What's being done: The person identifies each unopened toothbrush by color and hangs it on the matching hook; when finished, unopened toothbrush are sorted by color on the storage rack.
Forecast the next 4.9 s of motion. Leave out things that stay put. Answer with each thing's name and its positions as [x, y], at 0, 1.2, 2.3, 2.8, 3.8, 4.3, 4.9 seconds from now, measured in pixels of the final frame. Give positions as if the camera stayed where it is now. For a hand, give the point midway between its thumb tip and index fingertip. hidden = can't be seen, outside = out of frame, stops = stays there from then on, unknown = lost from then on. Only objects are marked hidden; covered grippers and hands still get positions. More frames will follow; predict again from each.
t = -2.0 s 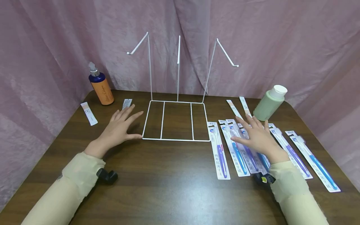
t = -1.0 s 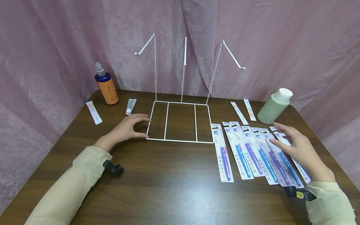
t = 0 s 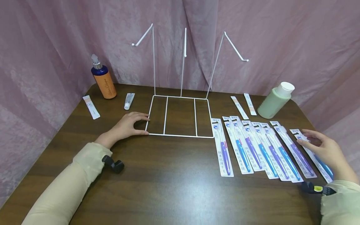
packaged blue toothbrush: [315, 157] [315, 158] [316, 149] [316, 132] [285, 95] [259, 90] [244, 93]
right hand: [298, 136] [309, 150] [311, 142] [314, 127] [286, 94] [260, 90] [245, 92]

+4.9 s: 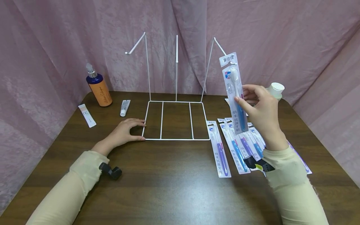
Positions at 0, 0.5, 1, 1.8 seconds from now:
packaged blue toothbrush: [235, 93] [226, 86] [220, 78] [216, 70]
right hand: [236, 93] [227, 86] [221, 77] [216, 70]

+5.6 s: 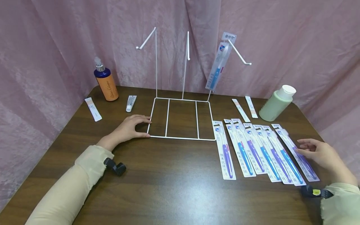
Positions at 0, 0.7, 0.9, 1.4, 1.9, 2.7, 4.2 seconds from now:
packaged purple toothbrush: [295, 153] [295, 152] [296, 153] [302, 151] [309, 147] [314, 136] [288, 102]
right hand: [293, 146] [293, 150] [294, 150] [300, 149] [307, 145] [313, 136] [285, 111]

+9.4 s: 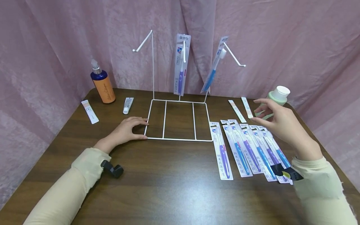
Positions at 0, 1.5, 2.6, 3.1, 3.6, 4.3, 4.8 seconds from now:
packaged blue toothbrush: [280, 153] [280, 155] [284, 151] [292, 141] [294, 125] [270, 99] [255, 93]
right hand: [250, 111] [273, 149] [280, 146] [289, 136] [292, 122] [272, 100] [257, 96]

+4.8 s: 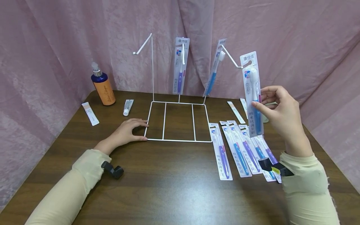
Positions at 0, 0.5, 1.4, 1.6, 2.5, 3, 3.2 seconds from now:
packaged blue toothbrush: [253, 94] [242, 96] [228, 85] [226, 82] [220, 73] stops
right hand: [255, 97] [244, 100] [230, 89] [227, 85] [220, 76] stops

